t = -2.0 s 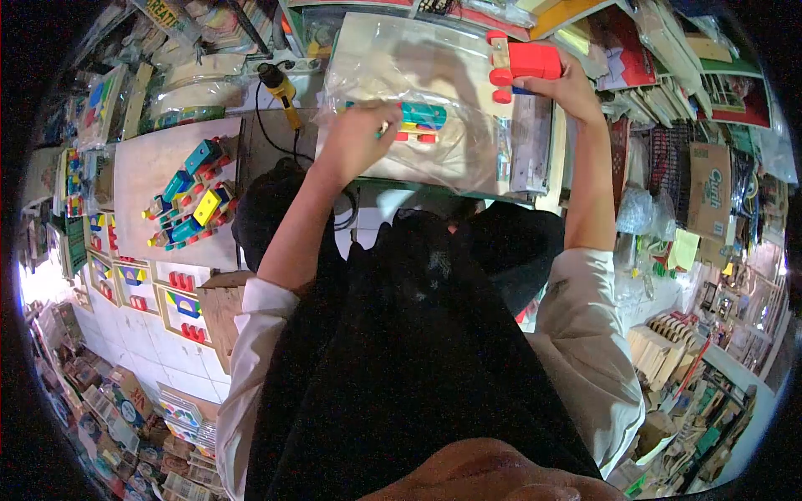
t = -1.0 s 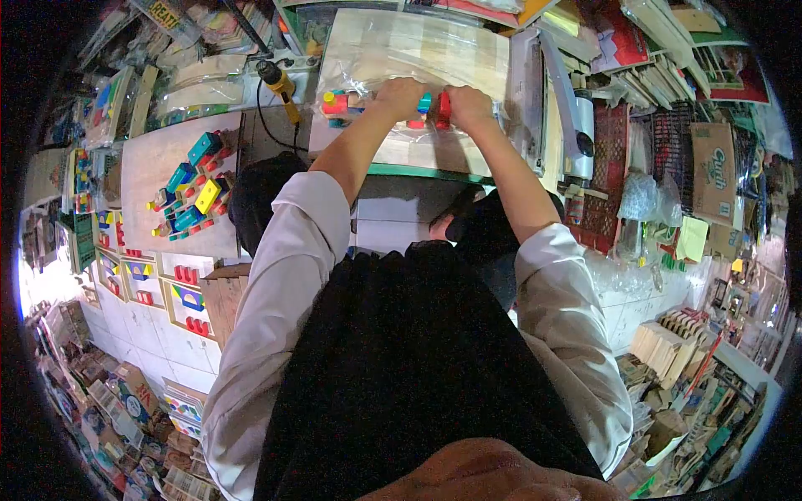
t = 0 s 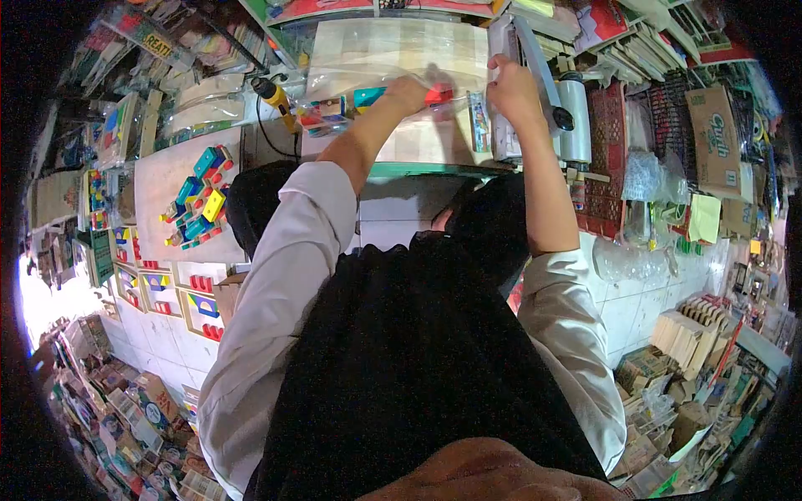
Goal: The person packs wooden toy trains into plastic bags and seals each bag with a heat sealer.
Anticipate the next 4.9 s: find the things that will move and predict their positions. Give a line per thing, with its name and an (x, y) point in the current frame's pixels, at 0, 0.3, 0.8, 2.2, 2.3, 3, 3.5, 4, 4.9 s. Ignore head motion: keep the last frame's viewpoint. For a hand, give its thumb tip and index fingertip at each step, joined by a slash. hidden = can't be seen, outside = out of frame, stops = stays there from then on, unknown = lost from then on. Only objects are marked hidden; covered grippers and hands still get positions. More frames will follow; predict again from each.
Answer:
red wooden train wagon: (437, 96) (429, 99) (535, 162) (586, 295) (585, 295) hidden hidden hidden hidden
clear plastic bag with toy train: (382, 103) (376, 107) (461, 133) (588, 274) (587, 275) (602, 275) hidden hidden hidden
clear plastic bag: hidden hidden hidden hidden hidden hidden hidden (382, 40) (316, 168)
left hand: (420, 104)/(420, 93) (313, 80)/(299, 66) (243, 29)/(259, 12) (597, 243)/(597, 237) (596, 242)/(596, 237) (570, 276)/(576, 271) (270, 213)/(255, 192) (240, 230)/(218, 215) (308, 154)/(310, 146)
right hand: (496, 84)/(491, 67) (490, 82)/(488, 70) (636, 175)/(631, 174) (588, 329)/(587, 328) (587, 329)/(585, 329) (585, 276)/(589, 270) (475, 202)/(480, 183) (369, 78)/(372, 51) (323, 164)/(327, 161)

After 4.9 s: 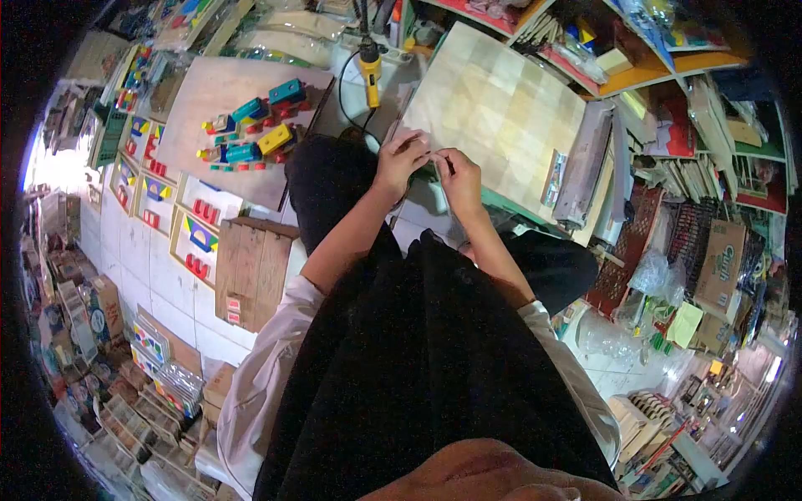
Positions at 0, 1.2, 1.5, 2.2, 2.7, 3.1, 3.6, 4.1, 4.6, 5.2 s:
clear plastic bag: (424, 157) (409, 155) (445, 144) (495, 170) (526, 201) (525, 170) (541, 173) (535, 171) (484, 141) (488, 148)
flat wooden strip: hidden hidden hidden hidden (601, 229) (591, 205) (665, 267) (562, 183) (469, 134) (484, 140)
left hand: (423, 140)/(420, 133) (416, 144)/(414, 152) (405, 145)/(393, 145) (455, 142)/(465, 128) (469, 130)/(475, 135) (484, 133)/(513, 122) (507, 129)/(541, 96) (507, 148)/(567, 110) (436, 136)/(480, 87) (444, 140)/(482, 91)
right hand: (436, 157)/(440, 156) (423, 156)/(423, 154) (501, 136)/(498, 134) (533, 172)/(532, 170) (619, 213)/(620, 213) (582, 209)/(597, 206) (656, 283)/(664, 244) (544, 195)/(558, 148) (499, 158)/(496, 129) (513, 163)/(511, 149)

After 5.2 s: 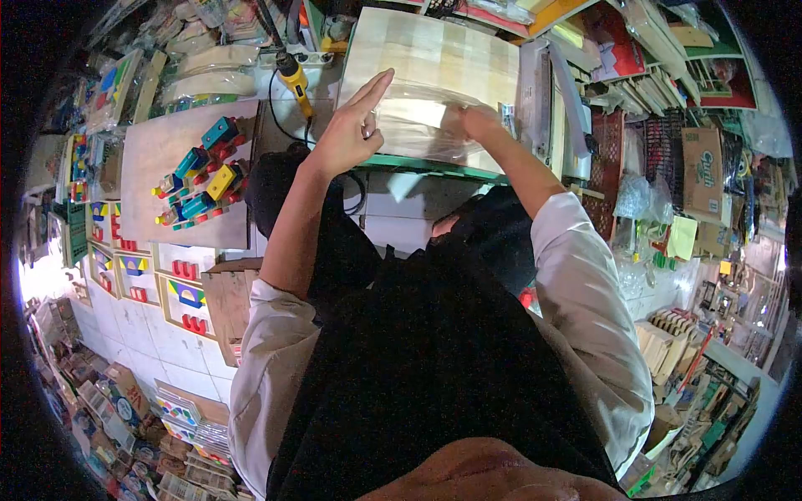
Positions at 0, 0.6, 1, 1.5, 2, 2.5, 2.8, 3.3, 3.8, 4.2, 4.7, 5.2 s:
printed paper label: (508, 120) (508, 120) (507, 125) (509, 127) (522, 130) (415, 138) (409, 133) (406, 113) (401, 129) (408, 144) (415, 128) (416, 119)
left hand: (372, 132)/(394, 71) (384, 116)/(383, 55) (384, 114)/(386, 55) (380, 117)/(382, 58) (381, 116)/(385, 60) (383, 130)/(389, 65) (374, 130)/(385, 69) (375, 127)/(377, 64) (373, 131)/(381, 70) (371, 134)/(379, 75) (371, 134)/(378, 71) (367, 129)/(372, 66)
right hand: (460, 128)/(454, 115) (505, 105)/(507, 105) (496, 131)/(510, 134) (506, 130)/(521, 130) (511, 119)/(526, 126) (418, 142)/(403, 121) (409, 127)/(409, 111) (411, 119)/(408, 115) (415, 131)/(410, 123) (417, 154)/(409, 145) (418, 142)/(417, 133) (430, 125)/(427, 112)

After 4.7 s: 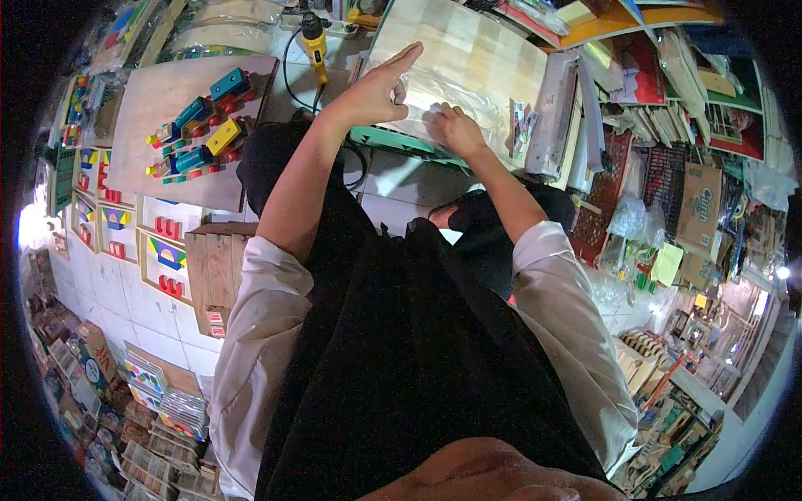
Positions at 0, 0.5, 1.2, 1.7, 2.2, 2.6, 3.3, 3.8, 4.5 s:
clear plastic bag: (456, 113) (451, 107) (455, 90) (407, 117) (382, 84) (382, 84) (402, 99) (448, 98) (450, 88)
printed paper label: (437, 113) (440, 104) (427, 96) hidden hidden hidden hidden hidden hidden
yellow-roofed wooden train wagon: (227, 138) (227, 138) (227, 138) (227, 138) (224, 143) (232, 127) (459, 96) (449, 92) (473, 90)
teal-roofed wooden train wagon: (193, 160) (193, 160) hidden hidden (206, 158) (213, 152) stops
left hand: (402, 109)/(423, 48) (399, 103)/(418, 41) (396, 99)/(407, 36) (180, 145)/(157, 125) (199, 174)/(202, 147) (205, 163)/(206, 142) (358, 127)/(360, 123) (381, 102)/(426, 47) (385, 96)/(430, 49)
right hand: (437, 127)/(438, 118) (452, 112)/(450, 99) (434, 100)/(431, 88) (305, 106)/(302, 94) (238, 150)/(215, 133) (240, 130)/(225, 118) (482, 122)/(470, 83) (457, 112)/(458, 82) (481, 103)/(476, 79)

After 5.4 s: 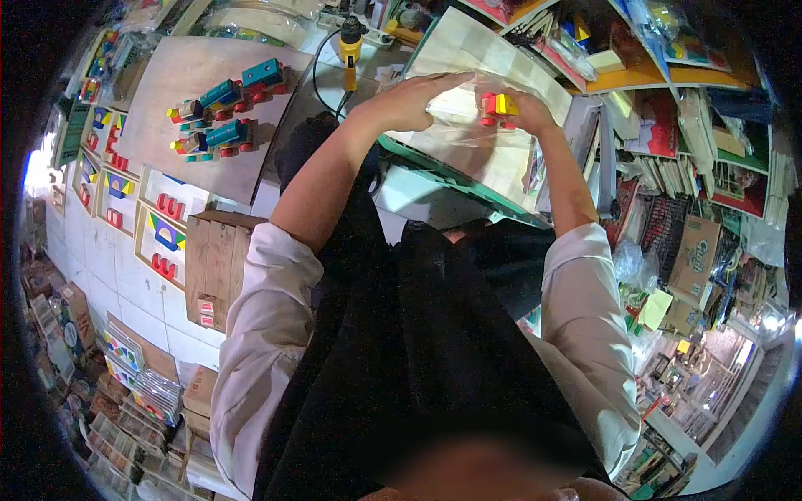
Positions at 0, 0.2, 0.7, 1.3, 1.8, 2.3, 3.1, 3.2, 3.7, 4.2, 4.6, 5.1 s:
yellow-roofed wooden train wagon: (499, 108) (501, 107) (505, 109) (506, 108) (515, 105) stops
teal-roofed wooden train wagon: (227, 137) (227, 137) (227, 137) (227, 137) (227, 137) (228, 139) (550, 151) (563, 160) (606, 210) (542, 131) (466, 92) (479, 104)
wooden toy locomotive: (190, 145) (190, 145) (190, 145) (190, 145) (190, 145) (206, 150) (468, 188) (478, 243) (516, 178) (506, 168) stops
left hand: (422, 112)/(474, 75) (423, 109)/(475, 72) (425, 108)/(475, 73) (402, 104)/(420, 58) (186, 169)/(176, 132) (197, 154)/(196, 143) (457, 200)/(472, 163) (472, 247)/(485, 218) (516, 185)/(516, 166) (430, 111)/(447, 81) (445, 108)/(470, 56) (455, 96)/(465, 49)
right hand: (504, 117)/(504, 94) (502, 117)/(507, 95) (512, 114)/(511, 96) (505, 124)/(503, 95) (247, 135)/(236, 111) (239, 139)/(224, 124) (553, 167)/(553, 133) (563, 178)/(567, 144) (599, 222)/(613, 198) (539, 153)/(547, 117) (471, 107)/(468, 78) (511, 134)/(519, 108)

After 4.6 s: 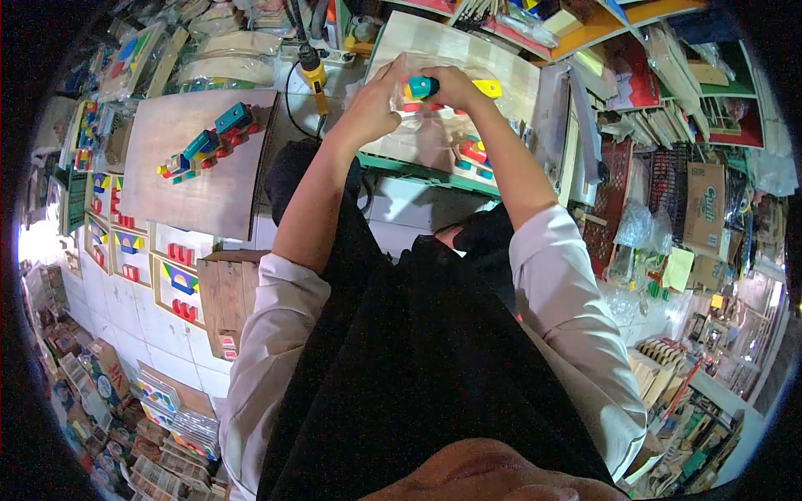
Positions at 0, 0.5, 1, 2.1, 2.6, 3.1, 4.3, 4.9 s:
clear plastic bag: (441, 90) (437, 90) (428, 102) stops
teal-roofed wooden train wagon: (420, 90) (438, 99) stops
wooden toy locomotive: (474, 155) (474, 155) (480, 166) (464, 248) (452, 255) (447, 249) (447, 261) (448, 260)
left hand: (393, 111)/(403, 55) (399, 97)/(394, 49) (484, 199)/(457, 174) (445, 267)/(490, 220) (432, 270)/(477, 225) (432, 276)/(471, 223) (433, 291)/(465, 232) (432, 285)/(471, 229)
right hand: (428, 104)/(419, 76) (473, 120)/(475, 92) (484, 177)/(502, 141) (497, 231)/(494, 241) (486, 251)/(487, 251) (488, 238)/(482, 242) (491, 250)/(493, 246) (492, 249)/(488, 244)

